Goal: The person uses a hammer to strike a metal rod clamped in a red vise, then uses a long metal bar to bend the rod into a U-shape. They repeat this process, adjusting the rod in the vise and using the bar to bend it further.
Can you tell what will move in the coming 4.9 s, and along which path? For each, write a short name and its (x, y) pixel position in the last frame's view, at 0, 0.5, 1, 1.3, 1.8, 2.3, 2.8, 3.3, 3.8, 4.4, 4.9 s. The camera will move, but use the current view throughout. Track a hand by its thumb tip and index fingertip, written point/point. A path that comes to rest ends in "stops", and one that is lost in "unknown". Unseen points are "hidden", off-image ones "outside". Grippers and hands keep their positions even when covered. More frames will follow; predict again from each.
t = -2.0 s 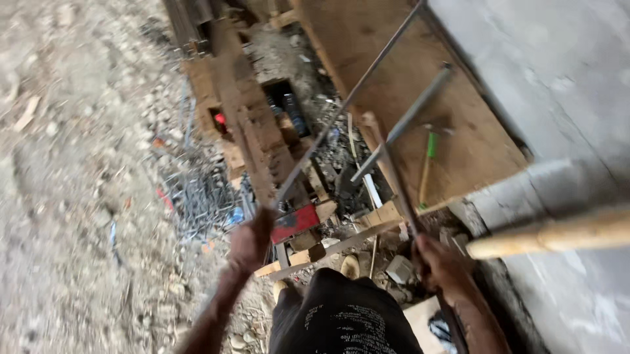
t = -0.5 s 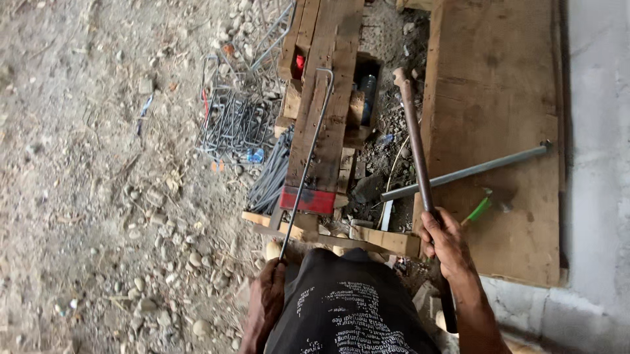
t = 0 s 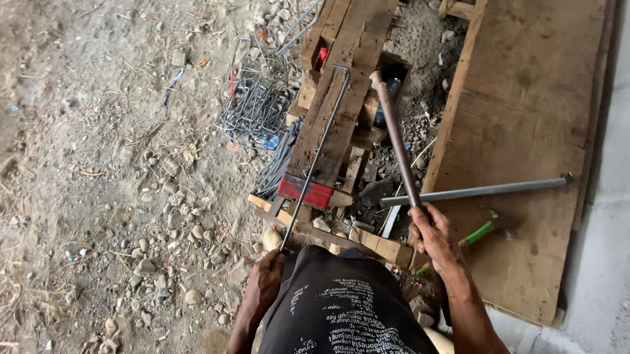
thin grey steel rod with hooked end: (316, 157) (320, 154) (319, 160) (319, 160) (318, 162) (319, 158) (321, 157) (320, 160) (318, 169) (310, 187) (315, 191)
long rusty metal bending bar: (412, 192) (403, 196) (405, 185) (404, 183) (406, 184) (412, 228) (417, 239) (417, 237) (400, 255) (398, 257) (398, 267)
left hand: (282, 257)/(290, 255) (282, 254)/(292, 255) (281, 253)/(288, 260) (283, 251)/(290, 261) (279, 254)/(284, 259) (284, 258)/(288, 259) (284, 256)/(288, 258) (282, 257)/(287, 259) (281, 257)/(287, 260) (255, 316)/(256, 338) (237, 320)/(235, 336)
right hand: (413, 213)/(411, 216) (406, 209)/(402, 214) (405, 200)/(410, 193) (403, 193)/(407, 189) (407, 201)/(410, 198) (431, 243)/(428, 250) (425, 240)/(426, 250) (423, 247)/(424, 245) (410, 266)/(414, 261) (411, 271)/(413, 284) (406, 282)/(415, 302)

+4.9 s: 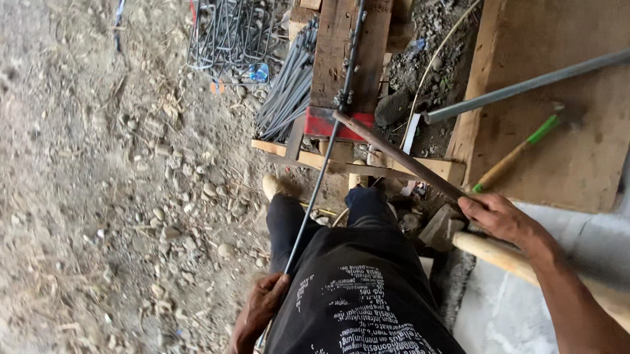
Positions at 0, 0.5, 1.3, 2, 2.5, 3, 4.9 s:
thin grey steel rod with hooked end: (338, 123) (331, 123) (334, 119) (319, 115) (315, 112) (330, 118) (328, 74)
long rusty metal bending bar: (448, 189) (386, 235) (379, 240) (291, 243) (279, 231) (295, 243) (367, 243)
left hand: (288, 278)/(291, 293) (202, 222)/(201, 235) (188, 224)/(180, 240) (147, 98)/(137, 107) (154, 79)/(143, 86) (128, 78)/(126, 83) outside
right hand: (460, 203)/(472, 221) (390, 259)/(391, 278) (378, 254)/(374, 266) (282, 252)/(269, 269) (267, 241)/(261, 246) (285, 253)/(268, 270) (349, 253)/(345, 260)

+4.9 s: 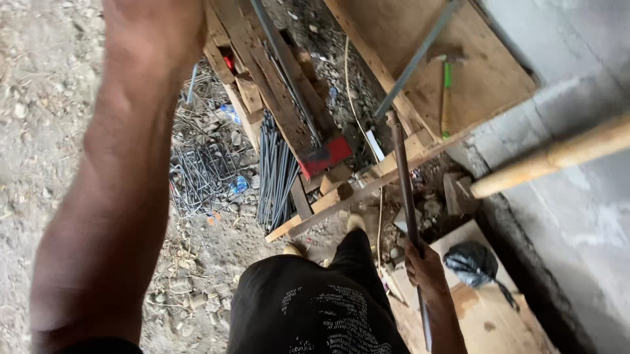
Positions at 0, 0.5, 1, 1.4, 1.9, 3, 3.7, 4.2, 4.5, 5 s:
thin grey steel rod with hooked end: (310, 123) (316, 114) (326, 99) (347, 6) outside outside outside (339, 116) (336, 137) (323, 140)
long rusty metal bending bar: (411, 226) (428, 141) (407, 127) (367, 86) (359, 56) hidden (392, 6) (345, 23) (323, 26) (274, 44)
right hand: (406, 243)/(408, 252) (431, 163)/(437, 174) (413, 140)/(412, 149) (377, 90)/(381, 103) (370, 57)/(382, 70) outside (373, 17)/(399, 13) (343, 47)/(350, 51) (316, 54)/(322, 51) (276, 72)/(281, 66)

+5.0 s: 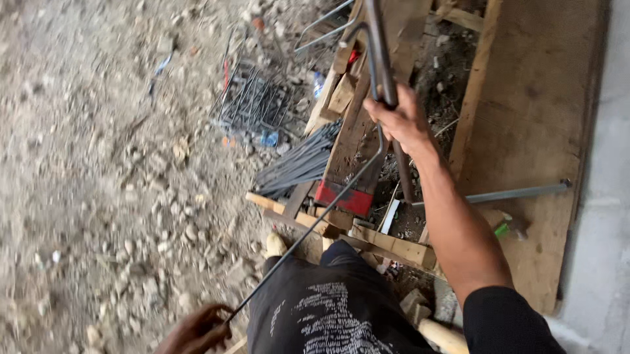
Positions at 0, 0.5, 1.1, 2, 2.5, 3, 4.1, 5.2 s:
thin grey steel rod with hooked end: (349, 184) (353, 180) (352, 174) (339, 183) (341, 181) (347, 172) (352, 167) (359, 169)
long rusty metal bending bar: (387, 84) (323, 90) (325, 105) (377, 189) (385, 194) (431, 229) (443, 252) (425, 271)
left hand: (227, 328)/(233, 316) (286, 319)/(292, 316) (282, 323)/(288, 322) (281, 321)/(285, 328) (279, 322)/(283, 328) (283, 323)/(288, 328) (285, 320)/(289, 328) (278, 321)/(281, 334)
right hand: (367, 104)/(376, 104) (321, 120)/(329, 111) (338, 133)/(345, 128) (379, 199)/(391, 204) (388, 203)/(393, 208) (437, 240)/(432, 234) (438, 259)/(443, 256) (431, 285)/(440, 297)

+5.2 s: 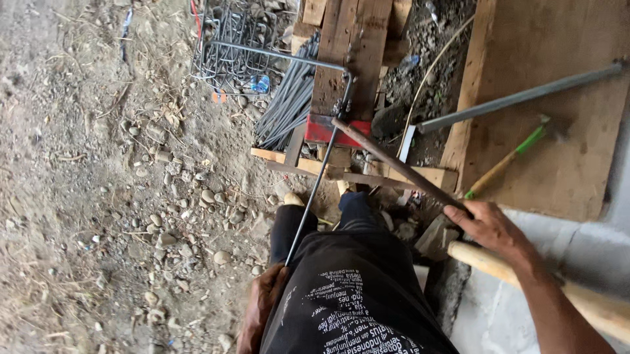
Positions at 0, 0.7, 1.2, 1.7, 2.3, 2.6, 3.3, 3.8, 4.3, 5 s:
thin grey steel rod with hooked end: (348, 90) (351, 96) (352, 92) (351, 97) (352, 97) (352, 96) (355, 97) (351, 99) (345, 89) (356, 105)
long rusty metal bending bar: (440, 195) (373, 243) (394, 232) (395, 234) (379, 239) (382, 239) (371, 250) (299, 252) (283, 240) (270, 241)
left hand: (285, 269)/(291, 280) (203, 205)/(213, 210) (211, 211)/(218, 221) (209, 215)/(216, 228) (204, 216)/(202, 235) (204, 217)/(204, 234) (197, 206)/(192, 217) (170, 114)/(168, 124) (175, 89)/(168, 100) (186, 93)/(187, 100)
right hand: (447, 209)/(459, 220) (367, 254)/(367, 269) (389, 247)/(390, 248) (391, 247)/(392, 249) (373, 260)/(373, 267) (377, 252)/(379, 259) (363, 259)/(370, 267) (289, 253)/(283, 273) (273, 242)/(258, 260) (261, 236)/(256, 250)

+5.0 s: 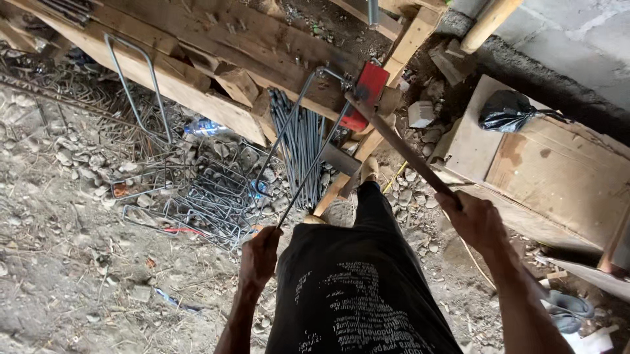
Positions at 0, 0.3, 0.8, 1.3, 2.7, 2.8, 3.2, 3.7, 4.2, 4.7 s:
thin grey steel rod with hooked end: (337, 77) (337, 75) (337, 76) (336, 73) (334, 71) (333, 71) (330, 70) (307, 73) (329, 69) (331, 67)
long rusty metal bending bar: (443, 191) (440, 193) (438, 189) (462, 154) (393, 167) (393, 166) (398, 155) (426, 145) (450, 162) (427, 185)
left hand: (278, 231)/(283, 234) (273, 228)/(277, 229) (276, 231)/(280, 236) (285, 236)/(288, 241) (251, 165)/(258, 159) (250, 164)/(258, 158) (252, 174)/(260, 164) (303, 212)/(255, 169) (278, 216)/(253, 164) (278, 211)/(255, 163)
right hand: (438, 195)/(447, 208) (435, 199)/(451, 219) (437, 196)/(450, 216) (466, 163)/(476, 180) (386, 175)/(402, 192) (385, 173)/(400, 192) (396, 165)/(409, 179) (423, 155)/(441, 173) (450, 169)/(467, 188) (421, 198)/(433, 212)

